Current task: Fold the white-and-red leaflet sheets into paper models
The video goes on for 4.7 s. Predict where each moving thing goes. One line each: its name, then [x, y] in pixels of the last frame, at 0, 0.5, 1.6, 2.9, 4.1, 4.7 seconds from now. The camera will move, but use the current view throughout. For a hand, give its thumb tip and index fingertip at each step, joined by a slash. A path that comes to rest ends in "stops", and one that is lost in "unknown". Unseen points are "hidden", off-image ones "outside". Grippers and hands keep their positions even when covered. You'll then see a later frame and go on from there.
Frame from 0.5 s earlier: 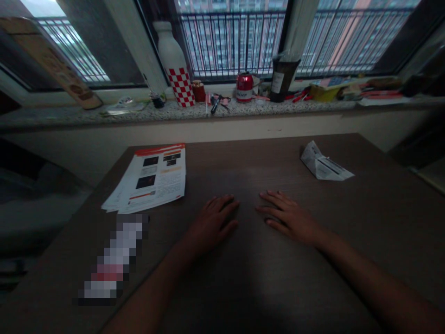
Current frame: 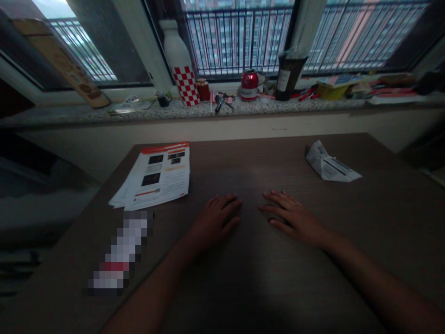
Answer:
white-and-red leaflet sheet with dark photos: [160, 173] [160, 173] [161, 172] [232, 179] [258, 194] [258, 194]
left hand: [237, 219]/[243, 203] [196, 187]/[196, 182] [179, 187]/[179, 190] [234, 214]/[238, 211] [249, 228]/[249, 231] [248, 223]/[241, 229]
right hand: [272, 223]/[260, 209] [272, 222]/[260, 208] [272, 222]/[261, 209] [272, 221]/[261, 206] [268, 234]/[258, 223] [265, 234]/[257, 225]

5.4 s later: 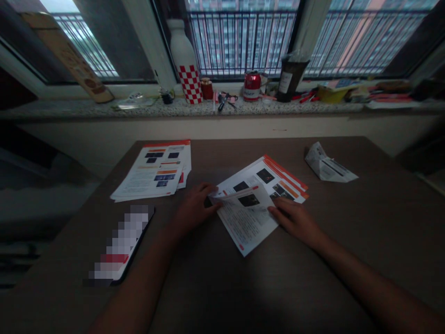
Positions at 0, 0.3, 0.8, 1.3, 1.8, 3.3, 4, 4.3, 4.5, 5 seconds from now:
white-and-red leaflet sheet with dark photos: [252, 194] [253, 192] [254, 188] [258, 182] [258, 183] [277, 188] [273, 190] [272, 190] [274, 185] [277, 184]
thin bunch of white-and-red leaflets: [247, 225] [247, 225] [249, 224] [249, 221] [249, 222] [236, 226] [236, 227] [230, 226] [225, 224] [215, 222]
left hand: [220, 203]/[219, 190] [212, 194]/[214, 190] [212, 194]/[211, 190] [212, 192]/[212, 191] [219, 191]/[216, 188] [204, 192]/[205, 193] [221, 198]/[218, 188] [215, 199]/[213, 190] [208, 199]/[205, 189] [197, 198]/[193, 191]
right hand: [271, 209]/[268, 214] [274, 205]/[273, 211] [275, 199]/[275, 207] [280, 193]/[281, 203] [281, 193]/[279, 199] [297, 186]/[298, 179] [288, 195]/[278, 188] [287, 194]/[279, 184] [287, 198]/[278, 186] [292, 194]/[286, 187]

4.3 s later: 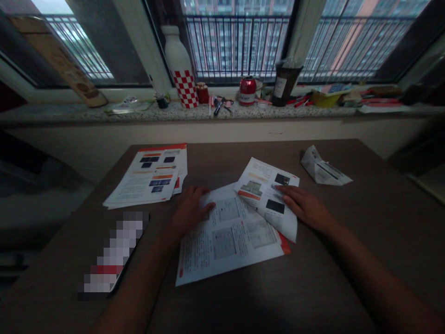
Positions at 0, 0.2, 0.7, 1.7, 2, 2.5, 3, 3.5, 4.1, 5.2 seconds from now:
white-and-red leaflet sheet with dark photos: [269, 194] [271, 189] [274, 188] [261, 206] [260, 207] [252, 218] [248, 223] [247, 223] [243, 207] [243, 204]
thin bunch of white-and-red leaflets: [227, 232] [222, 230] [211, 228] [166, 178] [162, 180] [154, 178] [152, 176] stops
left hand: [212, 204]/[209, 194] [205, 204]/[202, 194] [193, 203]/[190, 197] [140, 176]/[132, 176] [154, 179]/[143, 174] [190, 192]/[195, 183] [181, 185]/[184, 175] [205, 197]/[209, 188] [228, 223]/[233, 202] [226, 250]/[242, 225]
right hand: [284, 198]/[275, 188] [283, 202]/[275, 190] [289, 198]/[283, 191] [277, 211]/[274, 200] [275, 214]/[271, 200] [270, 226]/[263, 208] [267, 233]/[257, 212] [270, 230]/[261, 210] [273, 240]/[261, 211] [273, 236]/[261, 214]

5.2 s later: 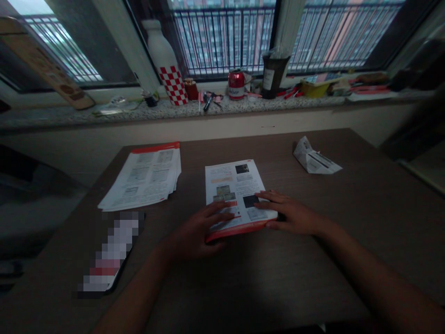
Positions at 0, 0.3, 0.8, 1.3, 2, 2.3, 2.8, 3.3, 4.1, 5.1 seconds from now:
white-and-red leaflet sheet with dark photos: [236, 198] [238, 194] [240, 202] [243, 199] [244, 206] [244, 210] [244, 212] [245, 214] stops
left hand: [222, 243]/[236, 217] [218, 226]/[233, 215] [222, 208]/[228, 204] [225, 206]/[225, 191] [227, 204]/[229, 190] [227, 208]/[231, 196] [227, 208]/[230, 198] [224, 206]/[227, 195] [222, 205]/[223, 196] [223, 203]/[222, 198]
right hand: [267, 226]/[255, 206] [271, 231]/[256, 204] [266, 200]/[265, 201] [264, 201]/[259, 195] [264, 198]/[257, 188] [262, 200]/[255, 198] [261, 199]/[255, 188] [262, 201]/[259, 189] [261, 198]/[261, 193] [262, 195]/[262, 194]

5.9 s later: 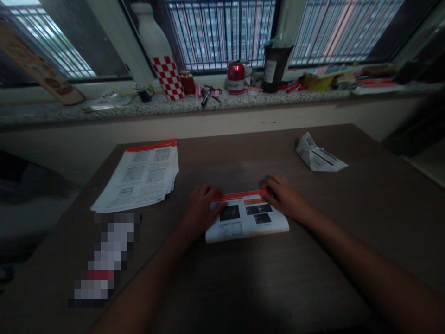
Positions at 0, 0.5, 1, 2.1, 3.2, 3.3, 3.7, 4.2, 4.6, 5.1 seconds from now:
left hand: [223, 202]/[222, 197] [223, 202]/[221, 196] [223, 201]/[221, 198] [221, 201]/[220, 197] [240, 221]/[243, 206] [240, 222]/[244, 205] stops
right hand: [264, 194]/[263, 193] [263, 194]/[263, 192] [263, 194]/[263, 192] [263, 194]/[262, 191] [260, 196]/[254, 198] [260, 196]/[255, 198] [261, 195]/[255, 197] [249, 200]/[245, 187] [239, 224]/[240, 197] [239, 227]/[241, 197]

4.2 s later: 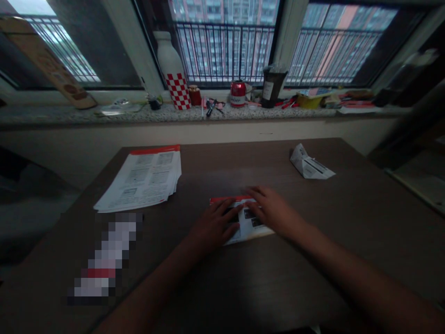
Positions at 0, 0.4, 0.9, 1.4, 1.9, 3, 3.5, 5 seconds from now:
white-and-red leaflet sheet with dark photos: [243, 220] [241, 220] [242, 219] [242, 219] [242, 219] [241, 218] [239, 213] [237, 212]
left hand: [238, 225]/[244, 207] [239, 225]/[243, 206] [237, 225]/[243, 205] [237, 224]/[241, 206] [245, 222]/[241, 207] [229, 229]/[227, 206] [235, 218]/[227, 200] [234, 219]/[228, 199]
right hand: [248, 202]/[244, 191] [238, 225]/[239, 200] [238, 228]/[240, 200] [247, 226]/[251, 196] [247, 225]/[251, 197] [249, 225]/[252, 196] [246, 218]/[244, 192] [249, 213]/[248, 189]

